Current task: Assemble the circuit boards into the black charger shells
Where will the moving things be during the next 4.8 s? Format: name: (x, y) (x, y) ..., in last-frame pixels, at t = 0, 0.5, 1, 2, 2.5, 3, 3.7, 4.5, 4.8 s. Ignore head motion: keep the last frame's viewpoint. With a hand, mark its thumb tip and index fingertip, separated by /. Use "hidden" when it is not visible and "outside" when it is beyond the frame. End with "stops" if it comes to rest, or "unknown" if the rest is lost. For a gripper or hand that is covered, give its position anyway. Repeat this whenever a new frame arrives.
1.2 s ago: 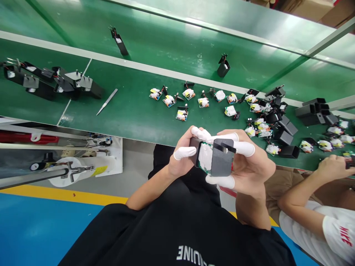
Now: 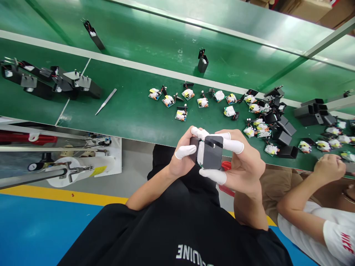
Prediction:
black charger shell: (197, 151) (197, 151) (198, 151) (203, 151) (199, 140) (200, 140) (192, 137) (191, 140) (189, 143)
circuit board with black plug cap: (207, 154) (207, 153) (208, 153) (206, 149) (204, 132) (199, 131) (198, 130) (204, 134) (199, 141)
left hand: (198, 146)/(198, 142) (199, 145)/(199, 142) (199, 145)/(199, 143) (198, 145)/(199, 143) (196, 134)/(199, 128) (188, 142)/(190, 134) (195, 142)/(189, 131) (191, 135)/(187, 133) (191, 138)/(187, 137)
right hand: (197, 171)/(215, 141) (197, 172)/(214, 142) (197, 171)/(213, 142) (196, 167)/(206, 139) (198, 154)/(208, 145) (209, 142)/(204, 135) (195, 148)/(200, 136) (198, 140)/(205, 133) (195, 151)/(201, 139)

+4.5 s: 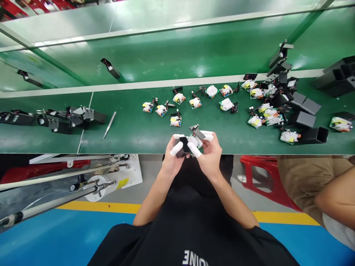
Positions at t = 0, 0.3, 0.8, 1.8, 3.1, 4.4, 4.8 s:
black charger shell: (184, 146) (183, 149) (179, 157) (180, 162) (189, 171) (193, 174) (198, 171)
circuit board with black plug cap: (195, 138) (193, 146) (201, 175) (207, 170) (204, 179) (203, 178) (202, 171)
left hand: (182, 141)/(180, 139) (182, 145)/(182, 143) (171, 151)/(180, 148) (197, 163)/(175, 153) (182, 173)/(194, 161) (193, 171)/(195, 158) (189, 163)/(197, 152)
right hand: (189, 146)/(196, 136) (190, 157)/(194, 143) (203, 192)/(202, 158) (204, 192)/(212, 155) (198, 200)/(212, 168) (195, 197)/(204, 167) (195, 192)/(212, 153)

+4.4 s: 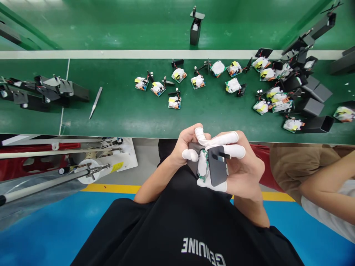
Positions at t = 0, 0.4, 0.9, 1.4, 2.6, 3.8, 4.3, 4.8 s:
black charger shell: (196, 160) (202, 157) (197, 139) (202, 127) (193, 134) (205, 176) (204, 137) (203, 138)
circuit board with black plug cap: (209, 166) (207, 157) (201, 124) (194, 115) (188, 123) (197, 163) (194, 126) (196, 127)
left hand: (198, 158)/(198, 143) (193, 149)/(199, 137) (181, 124)/(191, 127) (188, 129)/(187, 124) (191, 151)/(183, 129) (203, 207)/(194, 169) (201, 152)/(188, 134) (203, 138)/(190, 135)
right hand: (197, 184)/(213, 153) (198, 179)/(223, 137) (197, 153)/(213, 134) (215, 127)/(208, 117) (196, 144)/(198, 134) (211, 178)/(208, 161) (212, 143)/(206, 131) (214, 141)/(205, 139)

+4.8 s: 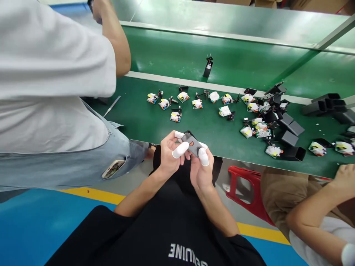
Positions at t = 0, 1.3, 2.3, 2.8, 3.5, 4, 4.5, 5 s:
black charger shell: (192, 145) (189, 135) (191, 136) (208, 127) (203, 121) (205, 125) (179, 133) (182, 141)
circuit board with black plug cap: (188, 135) hidden (192, 132) (206, 121) (200, 117) (203, 120) hidden hidden
left hand: (190, 142)/(183, 141) (190, 138)/(185, 135) (193, 138)/(188, 133) (192, 140)/(187, 133) (192, 137)/(187, 134) (191, 138)/(188, 131) (183, 143)/(169, 126) (183, 148)/(168, 129)
right hand: (199, 147)/(194, 147) (189, 130)/(188, 125) (194, 135)/(193, 129) (203, 127)/(204, 122) (201, 121)/(203, 117) (200, 127)/(204, 123) (183, 129)/(182, 126) (184, 135)/(175, 129)

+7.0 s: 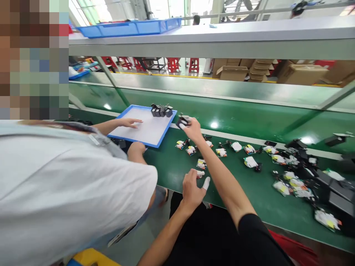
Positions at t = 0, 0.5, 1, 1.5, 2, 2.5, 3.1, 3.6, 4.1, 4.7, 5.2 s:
black charger shell: (184, 123) (165, 116) (165, 121) stops
circuit board with black plug cap: (183, 118) (166, 111) (164, 116) stops
circuit board with black plug cap: (209, 143) (209, 143) (205, 144) (235, 153) (253, 191) (253, 190) (252, 190) (235, 203) (226, 197) (249, 221) (256, 229)
black charger shell: hidden hidden hidden (324, 175) (324, 175) (336, 176) (227, 177) (210, 191) (210, 194) (219, 209) (214, 209)
right hand: (179, 125)/(180, 123) (160, 120)/(166, 118) (200, 131)/(203, 129) (228, 159)/(232, 153) (247, 191)/(251, 186) (245, 195)/(248, 184) (245, 193)/(251, 184) (236, 218)/(233, 189) (219, 210)/(225, 187) (246, 250)/(249, 202) (253, 249)/(264, 209)

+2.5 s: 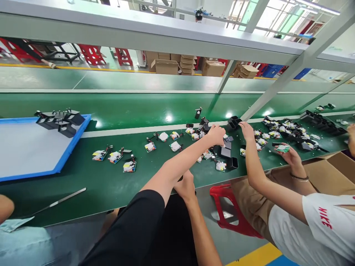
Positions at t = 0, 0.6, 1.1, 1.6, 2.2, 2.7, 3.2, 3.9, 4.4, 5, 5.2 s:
circuit board with black plug cap: (175, 172) (174, 171) (145, 196) (140, 193) (155, 205) (157, 210) (152, 223) (146, 221) (143, 217) (144, 208) (143, 206)
black charger shell: (222, 137) (142, 174) (119, 199) (121, 201) (125, 213) (120, 215) (131, 217) (128, 217) (131, 215) (137, 209) (140, 207)
left hand: (222, 145)/(222, 136) (146, 181)/(144, 165) (115, 214)/(113, 191) (120, 214)/(124, 187) (134, 228)/(122, 200) (135, 225)/(115, 208) (135, 237)/(124, 204) (136, 238)/(124, 201) (137, 236)/(126, 201) (137, 239)/(133, 195) (144, 225)/(130, 196)
right hand: (173, 178)/(174, 168) (170, 177)/(174, 166) (140, 212)/(145, 184) (131, 212)/(140, 184) (139, 240)/(152, 190) (141, 237)/(154, 193) (136, 243)/(144, 203) (135, 236)/(138, 214) (137, 229)/(136, 208) (137, 232)/(142, 205) (138, 227)/(140, 197)

